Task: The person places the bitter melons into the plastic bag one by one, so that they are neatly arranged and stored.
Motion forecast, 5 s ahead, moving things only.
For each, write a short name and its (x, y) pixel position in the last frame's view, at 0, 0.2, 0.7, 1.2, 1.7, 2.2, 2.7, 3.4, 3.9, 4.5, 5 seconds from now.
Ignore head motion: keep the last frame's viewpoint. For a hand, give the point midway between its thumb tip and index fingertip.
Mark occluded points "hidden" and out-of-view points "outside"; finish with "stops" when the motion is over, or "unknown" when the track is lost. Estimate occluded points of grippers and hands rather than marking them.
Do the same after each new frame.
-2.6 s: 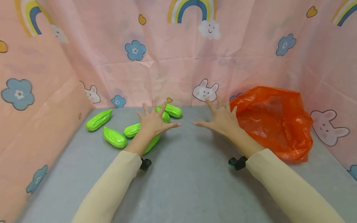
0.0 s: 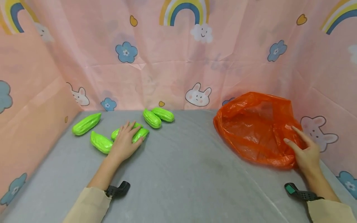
green bitter melon: (138, 138) (138, 135) (138, 137) (138, 137) (146, 134) (169, 127) (184, 119) (209, 107) (221, 107) (229, 118) (226, 124)
left hand: (148, 132) (147, 130) (150, 133) (150, 133) (157, 125) (177, 118) (191, 111) (218, 99) (231, 98) (239, 110) (238, 117)
right hand: (293, 131) (289, 132) (286, 132) (280, 132) (285, 131) stops

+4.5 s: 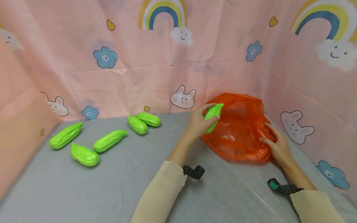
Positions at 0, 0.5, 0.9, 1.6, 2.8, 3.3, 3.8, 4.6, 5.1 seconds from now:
green bitter melon: (213, 118) (211, 124) (209, 126) (208, 129) (209, 129) (213, 130) (220, 131) (235, 137) (234, 137)
left hand: (222, 110) (222, 116) (220, 119) (218, 122) (218, 125) (222, 124) (231, 125) (246, 132) (245, 133)

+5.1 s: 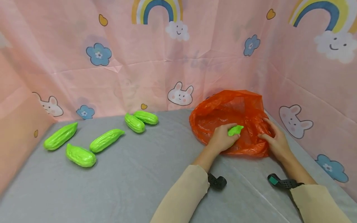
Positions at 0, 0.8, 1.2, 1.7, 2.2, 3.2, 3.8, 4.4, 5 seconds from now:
left hand: (243, 129) (243, 125) (233, 117) (204, 105) (176, 95) (142, 103) (138, 111) (143, 112) (141, 113)

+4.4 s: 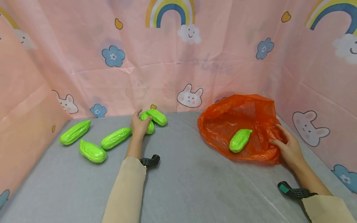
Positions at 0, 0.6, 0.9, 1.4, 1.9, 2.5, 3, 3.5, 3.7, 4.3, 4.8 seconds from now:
green bitter melon: (147, 123) (147, 122) (149, 119) (157, 118) (164, 115) (177, 113) (191, 105) (209, 111) (213, 113) (221, 122) (224, 127)
left hand: (152, 113) (151, 114) (154, 110) (163, 108) (171, 105) (185, 103) (201, 94) (220, 102) (223, 105) (233, 114) (235, 119)

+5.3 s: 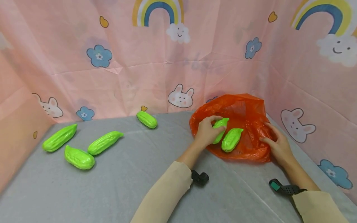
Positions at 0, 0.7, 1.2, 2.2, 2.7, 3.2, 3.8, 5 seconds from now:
left hand: (229, 122) (233, 126) (233, 129) (225, 116) (211, 106) (194, 101) (180, 101) (159, 107)

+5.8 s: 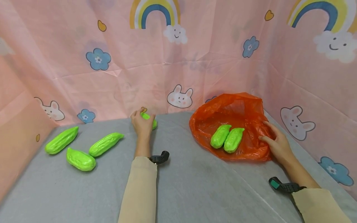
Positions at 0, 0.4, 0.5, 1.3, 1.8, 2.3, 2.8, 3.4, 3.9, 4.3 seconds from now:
green bitter melon: (148, 121) (148, 121) (148, 121) (155, 119) (158, 122) (155, 122) (154, 122) (154, 121) (154, 117) (162, 111)
left hand: (155, 112) (155, 113) (155, 113) (159, 112) (166, 115) (163, 114) (160, 114) (164, 115) (164, 110) (173, 103)

